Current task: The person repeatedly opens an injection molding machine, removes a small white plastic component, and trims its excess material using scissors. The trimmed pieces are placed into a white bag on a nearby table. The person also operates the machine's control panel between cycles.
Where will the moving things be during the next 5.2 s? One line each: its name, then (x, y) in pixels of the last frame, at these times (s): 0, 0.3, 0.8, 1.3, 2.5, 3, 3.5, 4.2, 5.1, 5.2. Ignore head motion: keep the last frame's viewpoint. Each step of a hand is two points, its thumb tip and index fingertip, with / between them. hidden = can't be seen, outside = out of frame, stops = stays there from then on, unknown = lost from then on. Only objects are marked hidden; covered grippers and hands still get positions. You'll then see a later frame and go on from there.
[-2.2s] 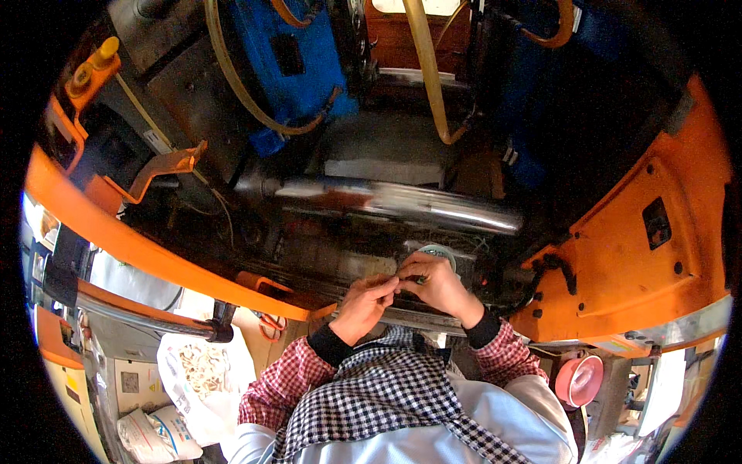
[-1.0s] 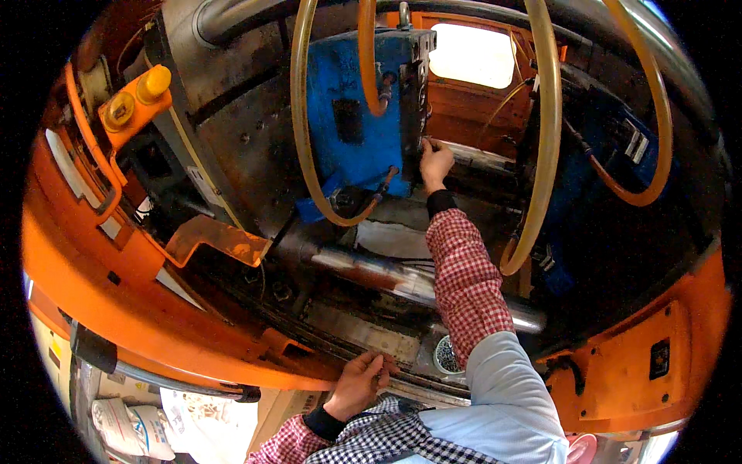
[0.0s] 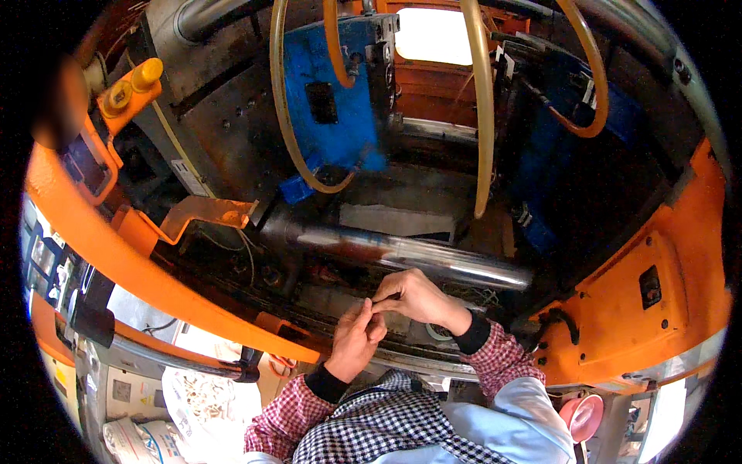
left hand: (366, 301)/(379, 316) (358, 302)/(377, 308) (359, 319)/(375, 320) (361, 319)/(374, 318) (361, 315)/(378, 323) (353, 317)/(370, 321) (354, 309)/(363, 318) (436, 321)/(443, 314) (364, 377)/(368, 368) (353, 380)/(356, 373)
right hand: (377, 307)/(376, 299) (396, 203)/(395, 201) (392, 99)/(397, 99) (394, 110)/(395, 100) (409, 105)/(410, 101) (390, 79)/(403, 68) (382, 132)/(392, 113) (486, 334)/(486, 334) (400, 86)/(405, 79) (391, 73)/(397, 65)

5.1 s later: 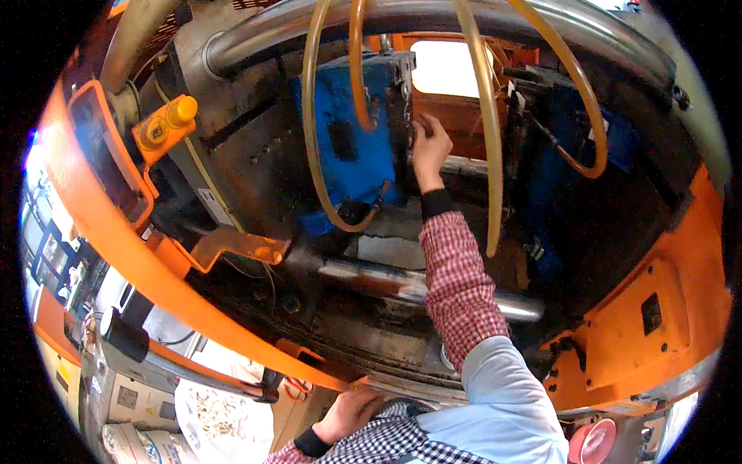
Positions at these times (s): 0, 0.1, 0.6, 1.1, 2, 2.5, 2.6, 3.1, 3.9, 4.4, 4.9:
orange sliding safety door: (156, 290) (156, 290) (156, 290) (156, 290) (148, 284) (149, 296) (150, 296) (154, 301) (211, 211) (278, 172) (298, 154)
left hand: (378, 403)/(383, 395) (368, 406)/(371, 399) (369, 406)/(371, 394) (364, 406)/(370, 395) (267, 380)/(243, 364) (260, 377)/(250, 369) (261, 376)/(249, 369) (259, 375)/(256, 369) (304, 365)/(306, 369) (395, 396)/(388, 399) (428, 412)/(417, 414)
right hand: (418, 125)/(423, 118) (409, 111)/(415, 103) (410, 94)/(418, 86) (408, 96)/(420, 88) (418, 133)/(432, 107) (426, 150)/(438, 128) (423, 153)/(433, 129) (426, 169)/(433, 148) (437, 402)/(442, 400) unknown

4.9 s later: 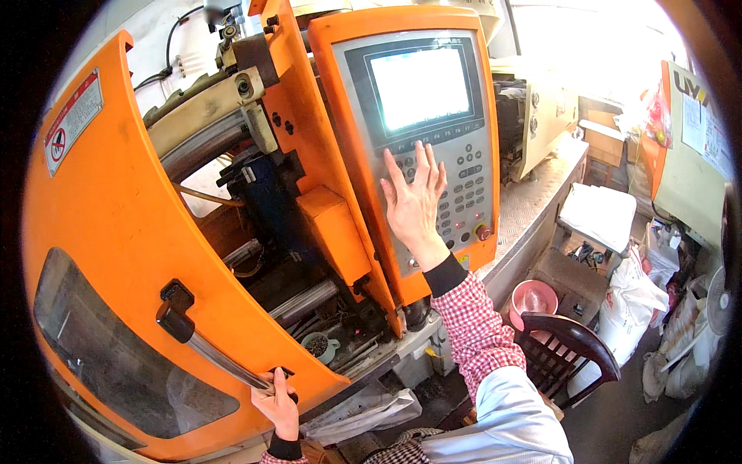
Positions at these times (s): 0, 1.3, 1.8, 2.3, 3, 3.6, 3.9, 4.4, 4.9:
orange sliding safety door: (139, 284) (216, 233) (219, 215) (205, 384) stops
left hand: (276, 370)/(276, 378) (387, 308)/(376, 312) (386, 309)/(371, 307) (422, 348)/(408, 315) (547, 412)/(576, 400) (539, 418)/(567, 406) (531, 416)/(560, 404) (504, 412)/(532, 399) (381, 376)/(373, 356)
right hand: (390, 180)/(391, 153) (429, 364)/(428, 357) (407, 374)/(405, 364) (312, 452)/(307, 450) outside outside outside outside outside

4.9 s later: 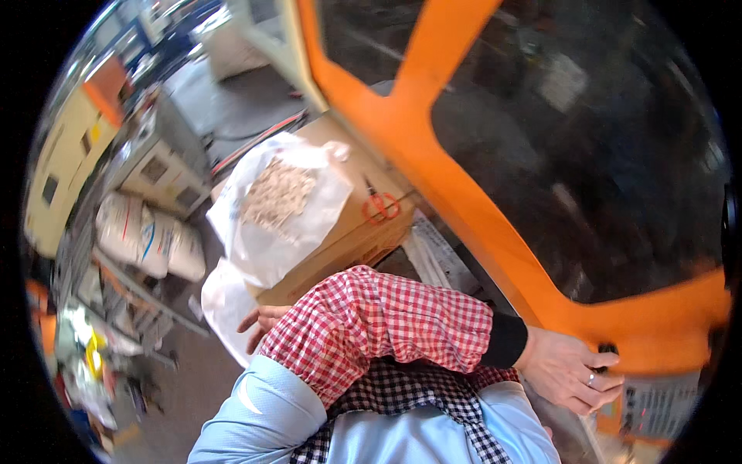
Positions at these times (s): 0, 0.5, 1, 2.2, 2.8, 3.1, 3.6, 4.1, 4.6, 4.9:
red-handled scissors: (378, 202) (378, 202) (378, 198) (338, 220) (332, 216) (330, 217) (329, 214) (328, 214) (328, 215) (318, 239)
left hand: (577, 398)/(601, 394) (314, 291)/(309, 277) (269, 229)/(267, 220) (274, 236)/(277, 240) (272, 234)/(275, 238) (271, 231)/(273, 235) (273, 227)/(276, 230) (276, 229)/(279, 232) (277, 239)/(280, 240) (293, 239)/(293, 237)
right hand: (339, 304)/(340, 303) (372, 240)/(376, 236) (377, 225)/(383, 219) (348, 237)/(359, 235) (338, 225)/(346, 230) (334, 225)/(350, 233) (330, 223)/(349, 229) (330, 225)/(348, 226) (335, 227)/(344, 242) (328, 244)/(339, 268)

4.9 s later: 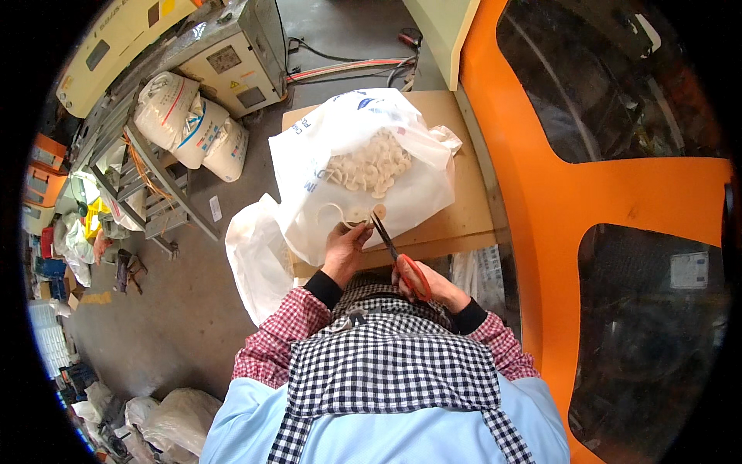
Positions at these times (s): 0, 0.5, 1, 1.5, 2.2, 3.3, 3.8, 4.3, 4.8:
red-handled scissors: (397, 255) (399, 253) (399, 244) (399, 246) (415, 241) (468, 220) stops
small white plastic piece: hidden hidden hidden hidden hidden (375, 206) (382, 222) hidden hidden
left hand: (360, 224)/(360, 220) (362, 223)/(363, 217) (369, 217)/(367, 214) (372, 216)/(369, 211) (366, 213)/(363, 212) (345, 269)/(340, 270) (374, 218)/(382, 217) (353, 211)/(348, 201) (363, 215)/(367, 204)
right hand: (402, 262)/(398, 284) (403, 256)/(401, 281) (403, 241)/(397, 274) (399, 250)/(401, 277) (413, 245)/(411, 247) (369, 213)/(375, 197) (384, 230)/(389, 212) (574, 325)/(589, 321) outside

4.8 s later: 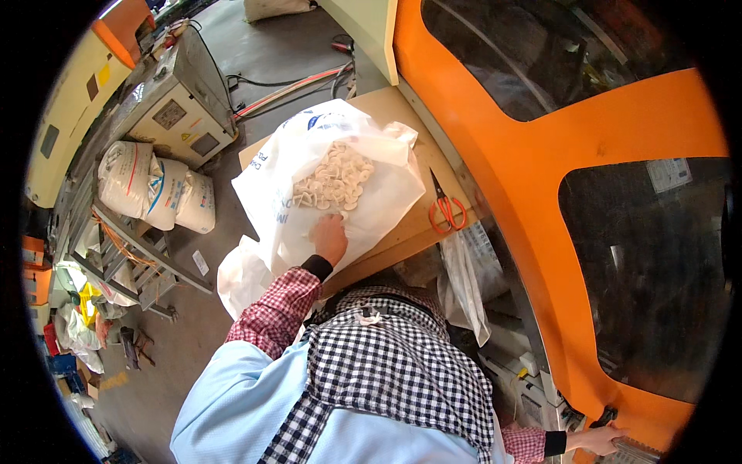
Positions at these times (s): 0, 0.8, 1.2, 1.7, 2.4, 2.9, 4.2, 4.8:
orange sliding safety door: (597, 209) (664, 184) (635, 38) (550, 10) (588, 146) stops
white plastic sprue with round parts: hidden hidden (693, 188) (680, 168) (624, 332) (513, 338) (402, 259) hidden
left hand: (340, 230)/(341, 218) (561, 343)/(598, 322) (594, 266)/(587, 268) (564, 209)/(558, 205) (545, 307)/(566, 259) (444, 295)/(446, 262) (375, 246)/(383, 249) (309, 222)/(314, 228)
right hand: (628, 425)/(619, 429) (609, 379)/(625, 370) (624, 243)/(622, 236) (678, 174)/(672, 170) (600, 321)/(591, 317) (517, 290)/(503, 289) (466, 255)/(462, 248) (576, 317)/(578, 309)

